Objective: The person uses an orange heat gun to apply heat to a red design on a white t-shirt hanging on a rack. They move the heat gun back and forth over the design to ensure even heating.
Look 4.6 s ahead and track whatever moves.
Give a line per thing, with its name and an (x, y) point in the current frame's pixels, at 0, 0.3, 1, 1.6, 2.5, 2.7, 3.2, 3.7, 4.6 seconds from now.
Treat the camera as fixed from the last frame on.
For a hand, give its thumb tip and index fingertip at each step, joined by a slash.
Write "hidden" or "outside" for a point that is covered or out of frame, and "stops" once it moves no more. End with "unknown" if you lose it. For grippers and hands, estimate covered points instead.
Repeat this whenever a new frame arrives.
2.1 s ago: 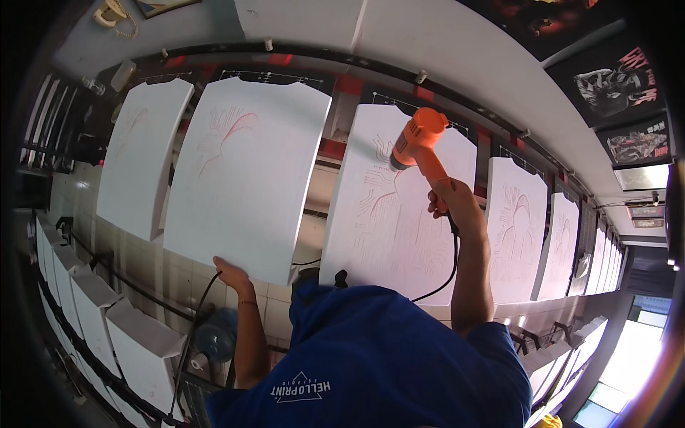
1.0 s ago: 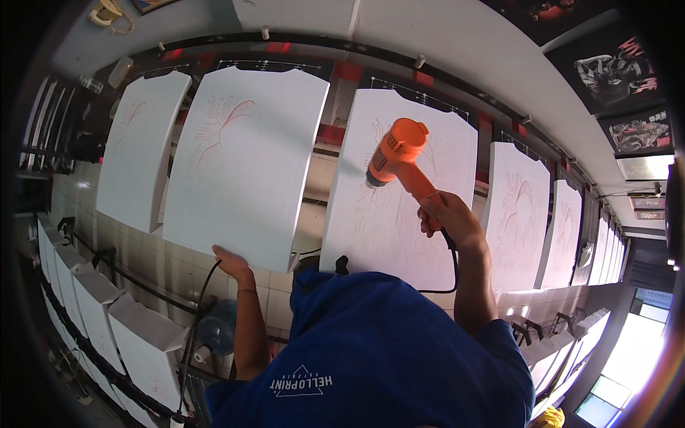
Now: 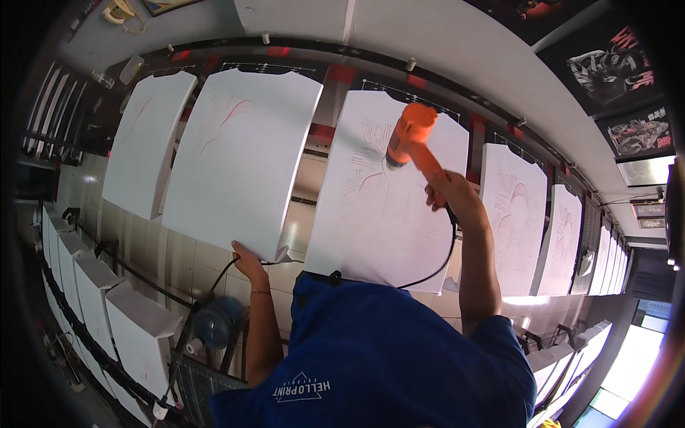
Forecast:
orange heat gun: (414, 139) (427, 116) (460, 120) (392, 164) (375, 200) (378, 183) (354, 224) (383, 218) (403, 236)
left hand: (233, 242)/(241, 243) (237, 241)/(238, 247) (235, 242)/(236, 247) (236, 241)/(235, 248) (243, 235)/(242, 236) (244, 235)/(242, 235) (243, 235)/(241, 235) (245, 235)/(243, 233) (238, 232)/(240, 234)
right hand: (429, 175)/(426, 185) (439, 146)/(435, 156) (459, 153)/(452, 161) (418, 204)/(414, 210) (397, 241)/(396, 246) (384, 231)/(382, 237) (376, 272)/(376, 274) (398, 264)/(398, 269) (409, 283)/(402, 287)

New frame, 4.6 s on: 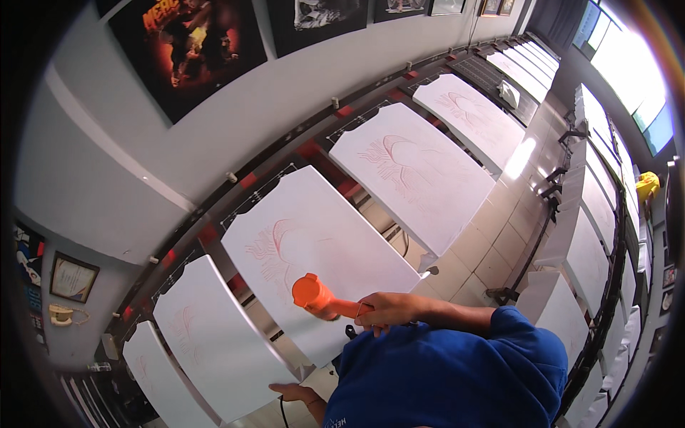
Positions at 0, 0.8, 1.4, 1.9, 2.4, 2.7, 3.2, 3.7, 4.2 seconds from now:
orange heat gun: (320, 300) (430, 118) (404, 98) (406, 98) (401, 104) (395, 110) (381, 111) (390, 123) (372, 122)
black power cord: (281, 399) (381, 356) (411, 324) (387, 327) stops
left hand: (270, 384)/(276, 383) (369, 353)/(375, 343) (397, 316)/(399, 309) (374, 315)/(376, 314) stops
right hand: (358, 320)/(364, 323) (459, 130)/(458, 139) (423, 108)/(424, 116) (427, 112)/(428, 119) (425, 116)/(425, 124) (420, 120)/(422, 127) (407, 121)/(408, 128) (419, 128)/(419, 134) (400, 128)/(401, 134)

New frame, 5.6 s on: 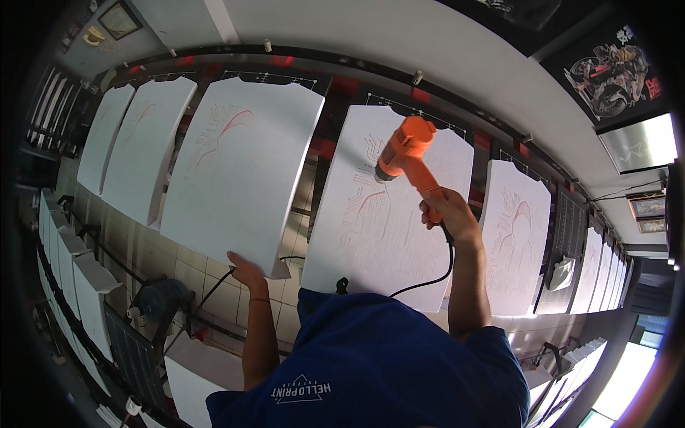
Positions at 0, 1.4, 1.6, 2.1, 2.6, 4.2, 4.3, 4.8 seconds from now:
orange heat gun: (408, 153) (381, 185) (407, 177) (413, 180) (414, 197) (380, 254) (380, 255) (424, 203)
black power cord: (231, 272) (235, 269) (236, 268) (234, 268) (233, 267) (230, 264) (230, 266) (224, 256)
left hand: (230, 252)/(237, 252) (236, 250)/(240, 249) (238, 250)/(241, 250) (232, 248)/(240, 250) (232, 246)/(239, 246) (229, 246)/(242, 249) (230, 246)/(242, 250) (236, 237)/(230, 235)
right hand: (427, 192)/(422, 199) (395, 236)/(395, 238) (414, 228)/(410, 230) (414, 229)/(412, 233) (418, 247)/(416, 250) (407, 295)/(403, 296) (408, 297)/(404, 298) (421, 251)/(417, 251)

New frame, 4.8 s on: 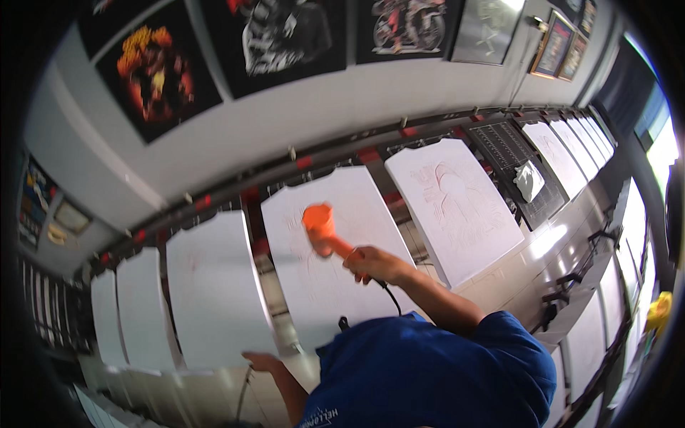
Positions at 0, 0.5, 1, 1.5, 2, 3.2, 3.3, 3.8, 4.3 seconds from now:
orange heat gun: (323, 233) (292, 250) (405, 235) (487, 176) (458, 135) (451, 141) (449, 144) (447, 155) (438, 142)
black power cord: (249, 370) (242, 370) (258, 378) (387, 407) (393, 389) (339, 356) (340, 356) (361, 350) (369, 346)
left hand: (249, 351)/(245, 353) (239, 352)/(242, 355) (258, 354)/(260, 358) (384, 389)/(392, 386) (388, 387)/(397, 383) (330, 342)/(330, 339) (331, 343)/(331, 341) (351, 335)/(347, 335) (360, 331)/(358, 331)
right hand: (345, 265)/(348, 268) (318, 280)/(320, 283) (433, 265)/(417, 264) (502, 201)/(492, 199) (464, 144)/(458, 146) (464, 151)/(459, 157) (463, 152)/(457, 156) (464, 159)/(457, 162) (452, 151)/(445, 155)

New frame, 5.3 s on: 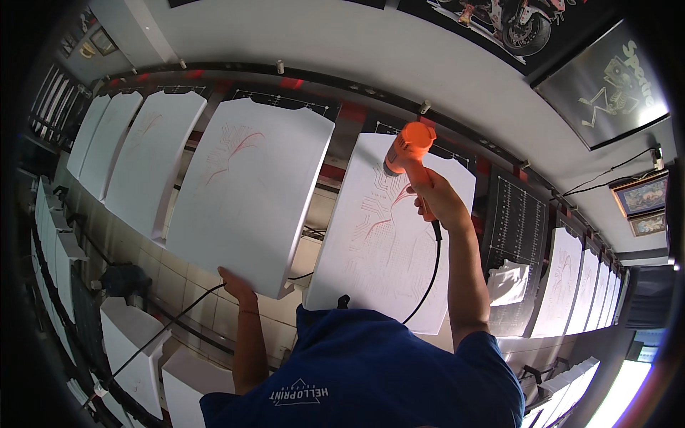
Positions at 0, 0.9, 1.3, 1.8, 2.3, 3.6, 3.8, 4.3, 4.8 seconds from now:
orange heat gun: (410, 152) (400, 172) (393, 178) (404, 193) (394, 208) (400, 236) (415, 236) (377, 238) (366, 277)
right hand: (416, 183)/(412, 178) (413, 199)/(409, 198) (404, 212)/(400, 206) (415, 229)/(412, 220) (408, 243)/(403, 233) (413, 272)/(409, 260) (422, 274)/(418, 261) (386, 279)/(383, 266) (382, 313)/(378, 298)

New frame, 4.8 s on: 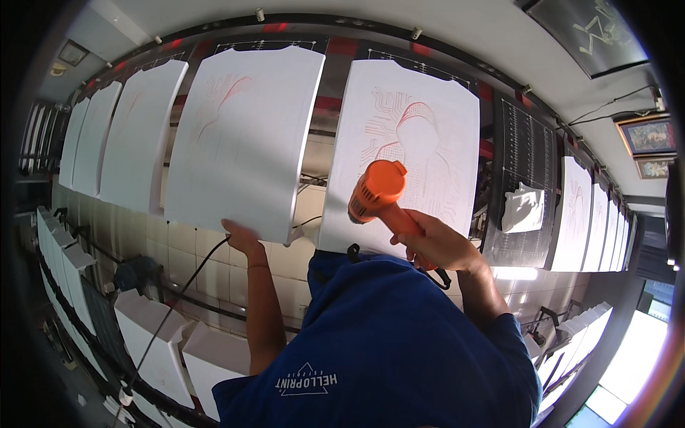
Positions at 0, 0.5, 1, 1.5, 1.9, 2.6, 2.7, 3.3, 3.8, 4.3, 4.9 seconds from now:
orange heat gun: (380, 197) (406, 193) (450, 149) (474, 169) (545, 246) (604, 260) (606, 251) (607, 188) (605, 192) (601, 194) (600, 182)
black power cord: (226, 240) (225, 240) (217, 241) (219, 233) (436, 268) (399, 291) (408, 297) (472, 343) (469, 308) (453, 301) (459, 302)
left hand: (224, 220)/(235, 219) (222, 220)/(235, 222) (232, 215)/(221, 218) (230, 205)/(230, 202) (316, 201)/(308, 195) (394, 269)/(386, 268) (404, 280)/(398, 279) (469, 323)/(469, 323) (472, 293)/(473, 294) (454, 294)/(454, 290) (459, 296)/(462, 291)
right hand: (403, 235)/(396, 221) (418, 234)/(412, 219) (444, 193)/(446, 181) (465, 207)/(460, 194) (533, 277)/(529, 258) (594, 283)/(594, 272) (599, 275)/(597, 266) (608, 203)/(602, 203) (606, 209)/(600, 209) (605, 208)/(600, 211) (601, 199)/(596, 201)

